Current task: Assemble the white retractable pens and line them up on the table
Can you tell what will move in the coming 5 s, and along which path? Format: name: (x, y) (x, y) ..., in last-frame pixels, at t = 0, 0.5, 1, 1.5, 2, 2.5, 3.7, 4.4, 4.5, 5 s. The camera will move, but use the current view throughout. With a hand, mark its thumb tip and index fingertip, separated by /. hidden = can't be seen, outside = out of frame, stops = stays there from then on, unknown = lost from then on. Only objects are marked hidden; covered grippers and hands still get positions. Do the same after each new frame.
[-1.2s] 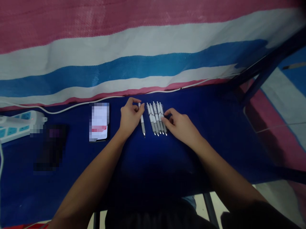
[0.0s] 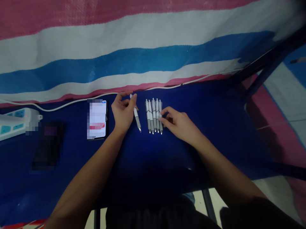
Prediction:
white retractable pen with grey grip: (136, 114) (134, 113) (136, 115) (139, 113) (139, 115) (143, 114) stops
white retractable pen with grey grip: (161, 116) (162, 117) (162, 117) (162, 117) (162, 116) (164, 115) (153, 115) (148, 114) (148, 113) (148, 111)
left hand: (139, 92)/(133, 94) (133, 91)/(128, 93) (133, 91)/(130, 95) (135, 90)/(130, 95) (139, 92)/(135, 94) (144, 104)/(139, 94) (147, 103)/(147, 103) (140, 110)/(140, 112) (139, 110)/(139, 112) (140, 113)/(139, 109)
right hand: (160, 118)/(161, 117) (164, 119)/(166, 119) (164, 116)/(167, 119) (164, 116)/(166, 119) (163, 123)/(168, 125) (164, 126)/(167, 127) (159, 118)/(163, 128) (159, 116)/(163, 118) (158, 117)/(163, 116) (162, 110)/(165, 113)

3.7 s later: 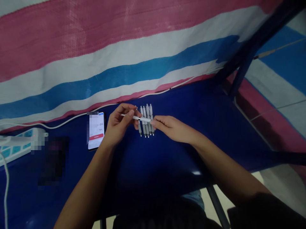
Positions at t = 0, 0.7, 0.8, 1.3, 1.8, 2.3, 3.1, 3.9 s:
left hand: (135, 110)/(136, 110) (131, 117)/(133, 119) (131, 117)/(133, 119) (133, 120)/(132, 116) (136, 122)/(133, 119) (142, 126)/(142, 124) (138, 123)/(139, 122) (139, 124)/(140, 127)
right hand: (149, 121)/(155, 130) (149, 120)/(154, 122) (149, 121)/(154, 119) (151, 114)/(156, 117) (152, 113)/(159, 109) (157, 109)/(164, 100) (169, 97)/(178, 90) (154, 114)/(159, 108)

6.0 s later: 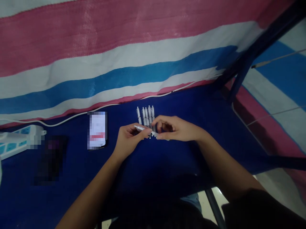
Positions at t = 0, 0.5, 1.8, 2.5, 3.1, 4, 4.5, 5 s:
white retractable pen with grey grip: (148, 131) (159, 111) (159, 115) (157, 118) (158, 114) (157, 116) (156, 116) (156, 118)
left hand: (152, 128)/(148, 130) (146, 110)/(146, 109) (152, 122)/(150, 111) (152, 120)/(150, 110) stops
right hand: (156, 139)/(153, 130) (153, 109)/(154, 91) (152, 112)/(153, 97) (151, 115)/(149, 101) (151, 115)/(153, 98) (150, 114)/(152, 100) (151, 115)/(152, 101) (150, 117)/(151, 104)

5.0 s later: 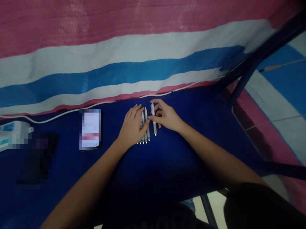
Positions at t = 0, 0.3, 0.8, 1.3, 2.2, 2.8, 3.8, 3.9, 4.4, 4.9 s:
white retractable pen with grey grip: (147, 124) (147, 124) (147, 124) (146, 120) (149, 117) (149, 106) (148, 107) (148, 106) (150, 110) (150, 111)
left hand: (149, 120)/(147, 108) (149, 120)/(146, 108) (148, 120)/(145, 117) (144, 114)/(144, 112) (141, 113)/(142, 109) (141, 112)/(141, 110) (135, 107)/(134, 99) (138, 108)/(138, 103) (142, 114)/(145, 109) (143, 116)/(147, 113)
right hand: (148, 118)/(149, 103) (151, 116)/(150, 105) (151, 115)/(151, 110) (150, 115)/(148, 113) (151, 121)/(147, 115) (154, 107)/(155, 102) (154, 105)/(158, 101) (154, 104)/(158, 101) (154, 101)/(160, 114) (154, 104)/(162, 113)

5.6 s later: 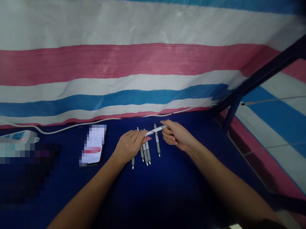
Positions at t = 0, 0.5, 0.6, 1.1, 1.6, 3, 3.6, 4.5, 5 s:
white retractable pen with grey grip: (154, 131) (153, 131) (152, 130) (151, 128) (152, 127) (150, 128) (150, 128) (152, 130) (154, 123)
left hand: (149, 137)/(148, 133) (141, 134)/(142, 135) (140, 133)/(141, 133) (140, 132)/(141, 132) (144, 134)/(144, 132) (141, 132)/(144, 130) (141, 132)/(144, 131) (144, 130)/(144, 130) (149, 108)/(148, 105)
right hand: (158, 120)/(172, 132) (160, 122)/(166, 132) (160, 129)/(165, 130) (162, 123)/(167, 126) (165, 122)/(168, 120) (160, 119)/(164, 128) (157, 126)/(161, 130) (159, 127)/(164, 137) (177, 108)/(171, 123)

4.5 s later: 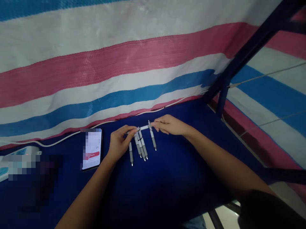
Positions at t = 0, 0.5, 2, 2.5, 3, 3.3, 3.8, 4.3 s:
white retractable pen with grey grip: (144, 128) (146, 121) (144, 128) (144, 128) (146, 129) (146, 130) stops
left hand: (136, 129)/(137, 129) (138, 107)/(138, 104) (142, 113)/(141, 112) (143, 113)/(140, 113) (145, 114)/(141, 113) (146, 114)/(143, 115) stops
right hand: (149, 124)/(157, 132) (164, 102)/(162, 118) (157, 113)/(160, 121) stops

